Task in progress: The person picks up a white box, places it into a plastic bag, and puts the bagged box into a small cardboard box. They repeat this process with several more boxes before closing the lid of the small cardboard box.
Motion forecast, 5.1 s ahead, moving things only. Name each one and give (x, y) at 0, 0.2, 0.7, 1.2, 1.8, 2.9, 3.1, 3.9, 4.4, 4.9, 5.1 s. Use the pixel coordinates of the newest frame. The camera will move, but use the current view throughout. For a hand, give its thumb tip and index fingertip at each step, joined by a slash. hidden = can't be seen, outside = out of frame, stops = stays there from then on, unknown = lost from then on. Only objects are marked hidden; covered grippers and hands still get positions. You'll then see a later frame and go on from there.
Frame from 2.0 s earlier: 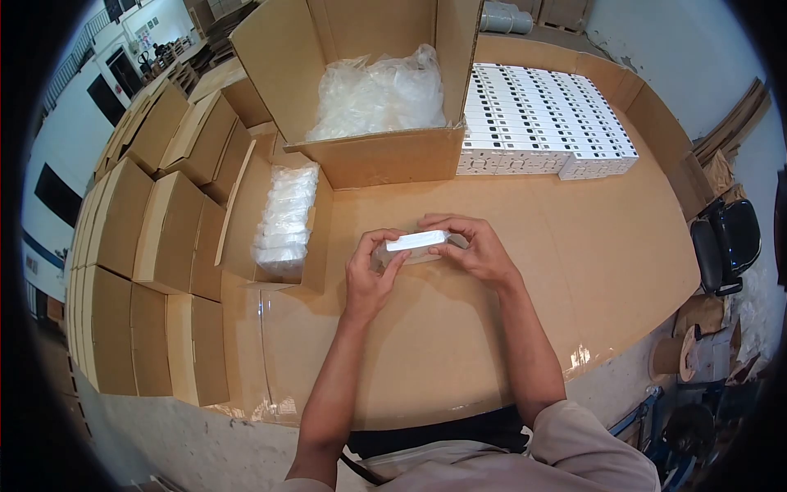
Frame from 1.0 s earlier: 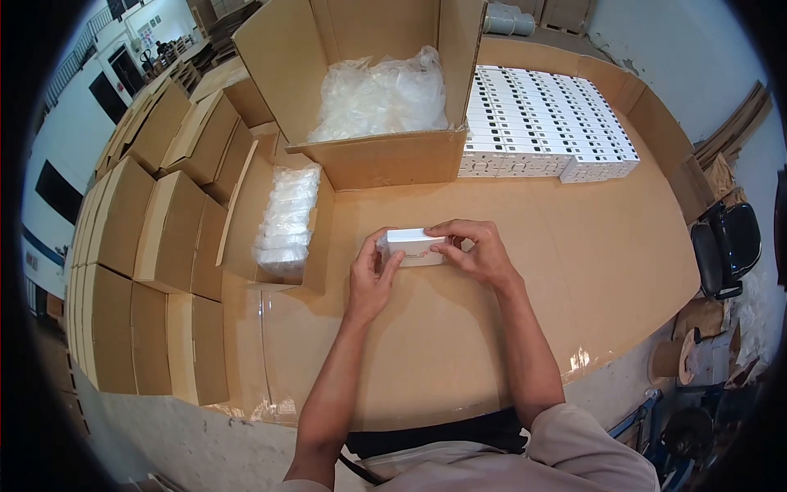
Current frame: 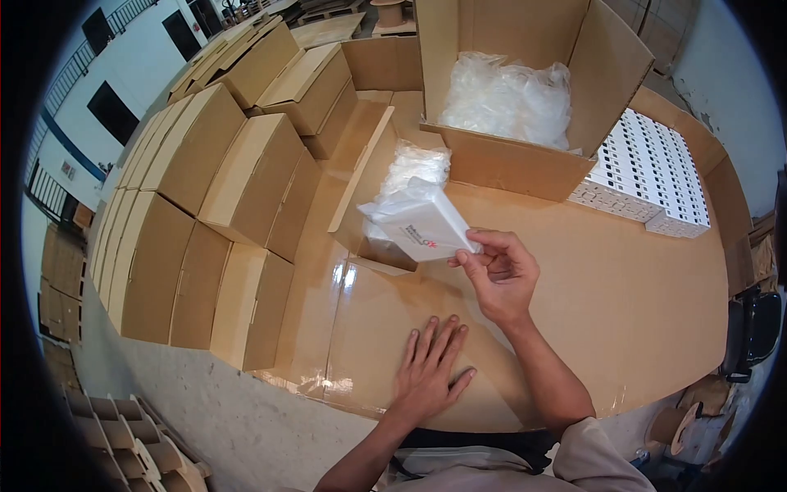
white box in clear plastic bag: (422, 225) (405, 234) (385, 248) (384, 256) stops
white box with red logo: hidden hidden hidden hidden hidden (676, 228) (670, 234) (592, 232) (540, 220) (531, 220) (530, 223)
left hand: (472, 370)/(462, 327) (471, 368)/(461, 328) (473, 368)/(461, 329) (472, 367)/(460, 329) (482, 358)/(469, 324) (524, 248)/(526, 216) (525, 248)/(527, 216) (517, 237)/(518, 224) (513, 216)/(511, 206) (510, 231)/(505, 206) (509, 233)/(505, 209)
right hand: (458, 257)/(466, 235) (441, 260)/(444, 244) (417, 265)/(411, 252) (416, 282)/(406, 263) (440, 299)/(422, 272) (669, 245)/(680, 228) (673, 245)/(682, 234) (598, 239)/(605, 225) (556, 241)/(563, 224) (547, 239)/(561, 230) (547, 241)/(561, 231)

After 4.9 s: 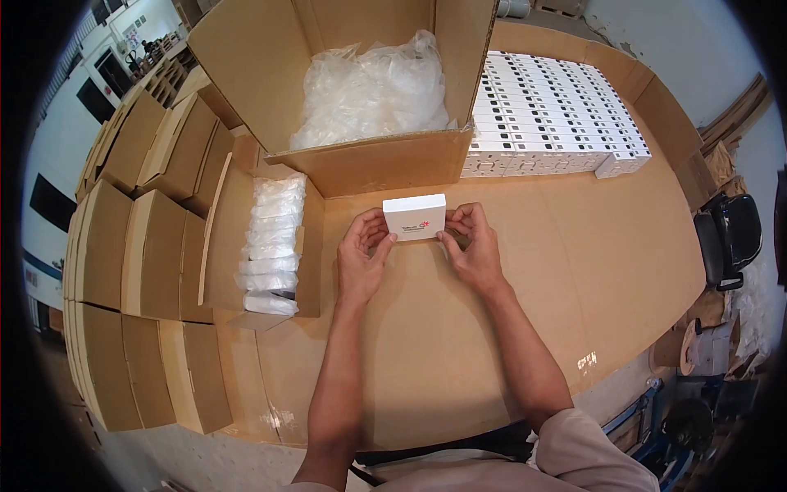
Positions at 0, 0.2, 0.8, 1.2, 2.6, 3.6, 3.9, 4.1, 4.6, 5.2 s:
clear plastic bag: hidden hidden hidden hidden (390, 62) (395, 120) (419, 266) (414, 264) (421, 274) (437, 278)
left hand: (393, 237)/(382, 211) (393, 239)/(383, 214) (393, 241)/(385, 219) (369, 218)/(361, 199) (391, 43)/(383, 63) (367, 104)/(368, 112) (398, 260)/(400, 265) (392, 260)/(398, 267) (386, 262)/(390, 266) (404, 269)/(400, 264)
right hand: (440, 232)/(454, 219) (441, 235)/(454, 220) (442, 238)/(455, 221) (460, 240)/(465, 219) (461, 228)/(465, 220) (471, 231)/(480, 221) (450, 278)/(453, 262) (431, 276)/(434, 277) (443, 270)/(455, 280) (463, 247)/(460, 260)

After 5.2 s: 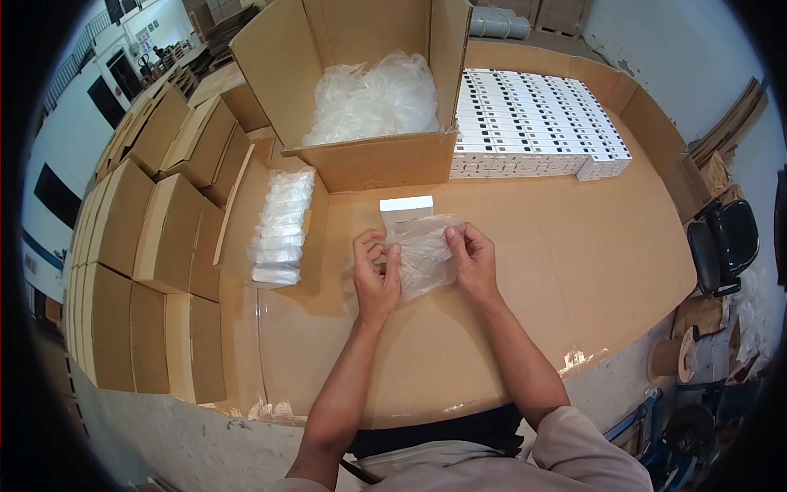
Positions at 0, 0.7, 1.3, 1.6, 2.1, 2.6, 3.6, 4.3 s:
clear plastic bag: (423, 255) (416, 256) (405, 258) (400, 261) (417, 268) (415, 269) (416, 259) (414, 252)
left hand: (395, 244)/(391, 242) (387, 238)/(386, 247) (368, 240)/(378, 254) (365, 239)/(370, 251) (427, 261)/(398, 246) (425, 260)/(397, 247) (427, 270)/(414, 253) (422, 265)/(404, 244)
right hand: (446, 228)/(445, 241) (444, 234)/(448, 251) (436, 239)/(433, 258) (427, 243)/(427, 262) (437, 247)/(443, 232) (438, 264)/(443, 256) (437, 215)/(436, 203) (423, 218)/(425, 197)

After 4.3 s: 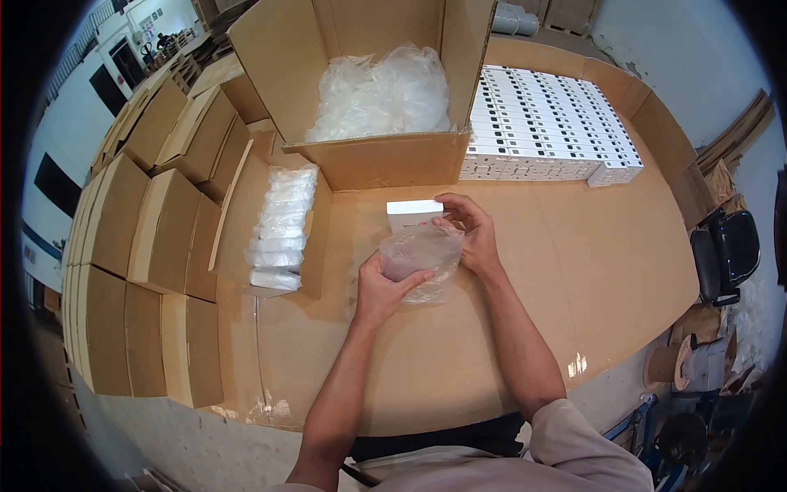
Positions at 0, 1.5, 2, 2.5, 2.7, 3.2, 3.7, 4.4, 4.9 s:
white box with red logo: (416, 215) (437, 217) (440, 227) (425, 231) (423, 234) (415, 233) (416, 241) (417, 258) (421, 258)
clear plastic bag: (422, 258) (417, 271) (414, 275) (420, 277) (420, 278) (420, 273) (421, 274) (416, 257) (420, 254)
left hand: (430, 273)/(411, 250) (427, 270)/(409, 250) (427, 272)/(411, 252) (409, 252)/(407, 244) (403, 248)/(403, 245) (394, 241)/(399, 240) stops
right hand: (432, 223)/(434, 200) (467, 218)/(474, 204) (466, 220)/(471, 203) (449, 224)/(453, 210) (444, 228)/(447, 207) (431, 247)/(436, 204) (436, 240)/(436, 213) (436, 240)/(435, 234) (439, 236)/(438, 217)

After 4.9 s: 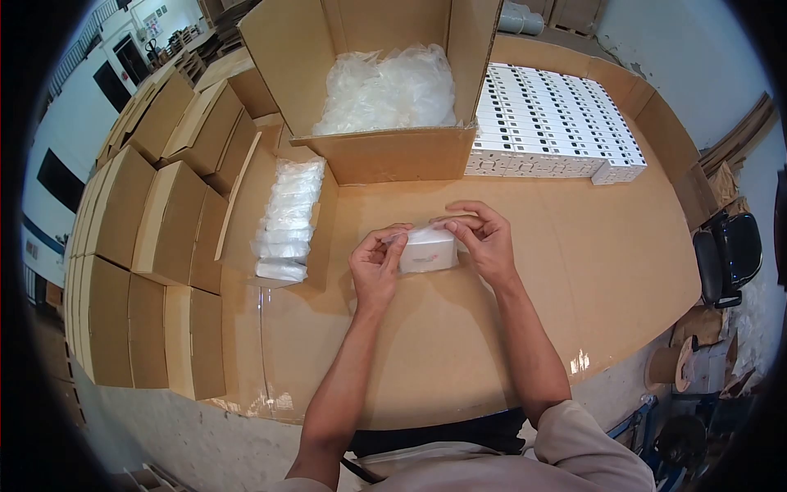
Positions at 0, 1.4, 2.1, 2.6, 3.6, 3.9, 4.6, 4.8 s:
white box with red logo: (427, 250) (421, 244) (422, 244) (425, 242) (423, 240) (427, 242) (311, 239) (293, 247)
clear plastic bag: (425, 246) (420, 239) (418, 243) (420, 242) (422, 241) (424, 242) (302, 239) (285, 247)
left hand: (402, 235)/(403, 231) (398, 232)/(383, 242) (399, 231)/(384, 243) (401, 233)/(381, 229) (419, 248)/(407, 229) (420, 251)/(408, 230) (377, 330)/(351, 296) (376, 329)/(351, 297)
right hand: (444, 228)/(444, 210) (440, 232)/(452, 237) (438, 248)/(429, 229) (437, 245)/(433, 231) (442, 246)/(437, 222) (443, 249)/(435, 233) (329, 262)/(329, 240) (306, 265)/(299, 245)

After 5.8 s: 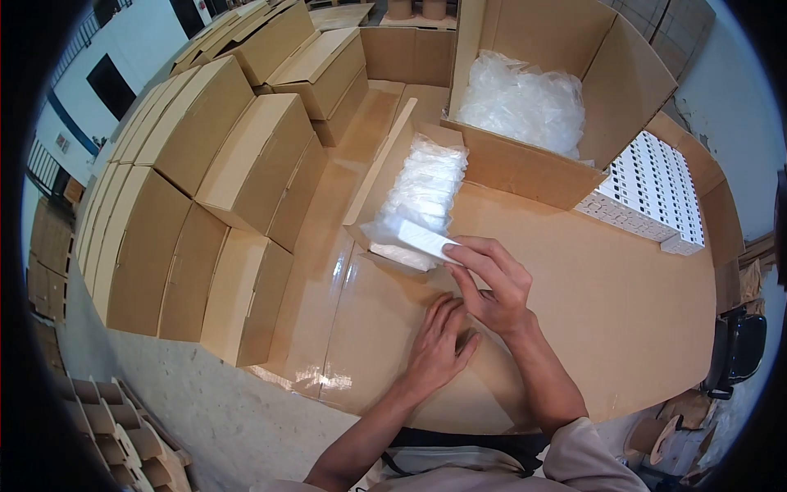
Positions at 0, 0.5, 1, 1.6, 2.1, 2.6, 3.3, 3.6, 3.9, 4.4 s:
white box in clear plastic bag: (400, 256) (400, 256) (400, 256) (400, 256) (400, 256) (390, 266) (459, 315) (462, 317) hidden hidden
white box with red logo: (422, 242) (412, 230) (395, 240) (395, 240) (395, 240) (395, 248) (462, 309) (466, 309) (474, 311) hidden
clear plastic bag: (413, 240) (405, 229) (394, 239) (394, 239) (394, 239) (396, 247) (465, 309) (468, 309) (477, 311) hidden
small cardboard box with lid: (408, 197) (408, 197) (408, 197) (408, 197) (408, 197) (415, 212) (508, 314) (512, 313) (517, 315) (525, 324)
left hand: (478, 336)/(465, 301) (479, 337)/(466, 303) (478, 336)/(466, 302) (476, 340)/(465, 313) (436, 291)/(364, 270) (431, 256)/(358, 239) (473, 346)/(448, 270) (481, 345)/(444, 276) (490, 352)/(460, 296) (495, 356)/(471, 315)
right hand: (452, 261)/(452, 246) (445, 257)/(423, 231) (431, 270)/(411, 230) (409, 299)/(399, 237) (504, 318)/(516, 265) (534, 367)/(547, 333) (541, 376)/(588, 336) (544, 347)/(586, 331) (550, 343)/(580, 338) (551, 353)/(571, 345)

